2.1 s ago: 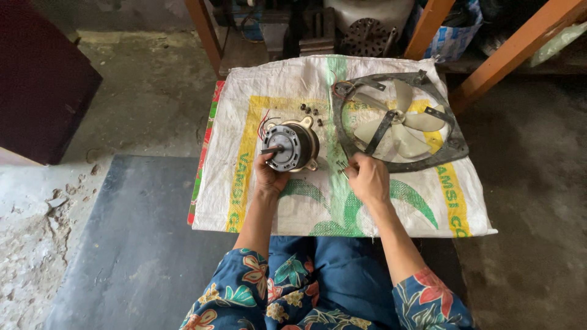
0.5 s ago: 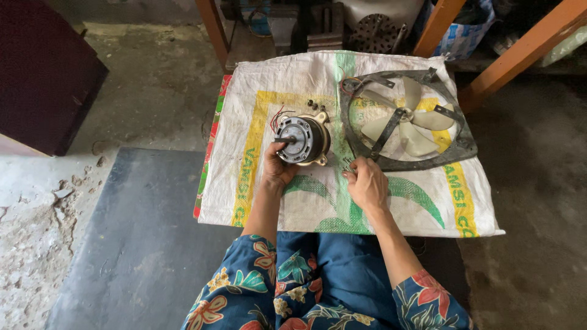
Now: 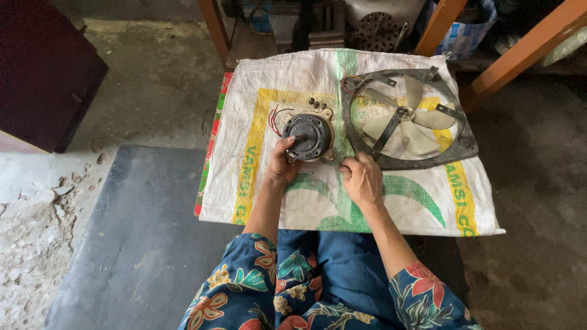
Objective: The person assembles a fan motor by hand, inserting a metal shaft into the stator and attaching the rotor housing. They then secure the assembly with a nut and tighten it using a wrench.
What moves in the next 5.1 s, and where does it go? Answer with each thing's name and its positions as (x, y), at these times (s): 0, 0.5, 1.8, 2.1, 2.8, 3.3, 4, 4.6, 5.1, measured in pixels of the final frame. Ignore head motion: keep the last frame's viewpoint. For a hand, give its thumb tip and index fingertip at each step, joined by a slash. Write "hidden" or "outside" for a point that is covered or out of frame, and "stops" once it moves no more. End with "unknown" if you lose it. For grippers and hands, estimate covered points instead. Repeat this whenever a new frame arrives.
round black fan motor with shaft and wires: (306, 137) (310, 133) (313, 131) stops
long metal bolt: (342, 168) (294, 151) (293, 148) (295, 148) stops
right hand: (344, 167)/(345, 164) (300, 155)/(302, 150) (292, 151)/(298, 146) (294, 149)/(301, 148) (293, 153)/(301, 143) (294, 153)/(303, 147) (292, 152)/(304, 150) (294, 159)/(304, 151) (294, 161)/(305, 150)

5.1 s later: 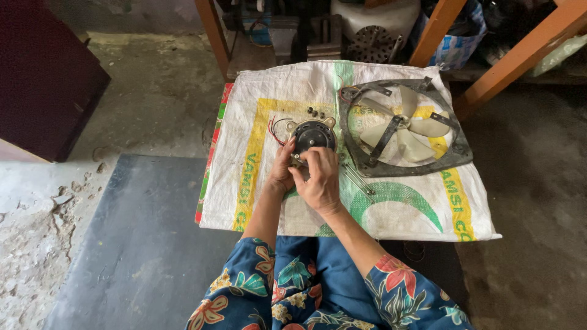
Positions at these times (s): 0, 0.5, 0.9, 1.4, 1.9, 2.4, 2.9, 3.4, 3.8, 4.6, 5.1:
round black fan motor with shaft and wires: (313, 139) (314, 140) (313, 139) (310, 151) (316, 157) (330, 153) (334, 146) (331, 144) (308, 140) stops
left hand: (292, 142)/(298, 135) (292, 142)/(295, 136) (292, 142)/(296, 134) (287, 144)/(297, 138) (295, 148)/(301, 142) (295, 138)/(296, 138) (334, 179)/(314, 148) (335, 171)/(315, 127) (320, 166)/(289, 129) (309, 171)/(289, 125) (317, 167)/(290, 121)
right hand: (292, 168)/(303, 158) (289, 170)/(300, 159) (290, 170)/(304, 170) (332, 144)/(340, 128) (315, 162)/(334, 135) (324, 152)/(365, 139) (314, 150)/(361, 138) (327, 159)/(359, 135) (321, 167)/(346, 135) (316, 115)/(304, 112) (325, 114)/(310, 112)

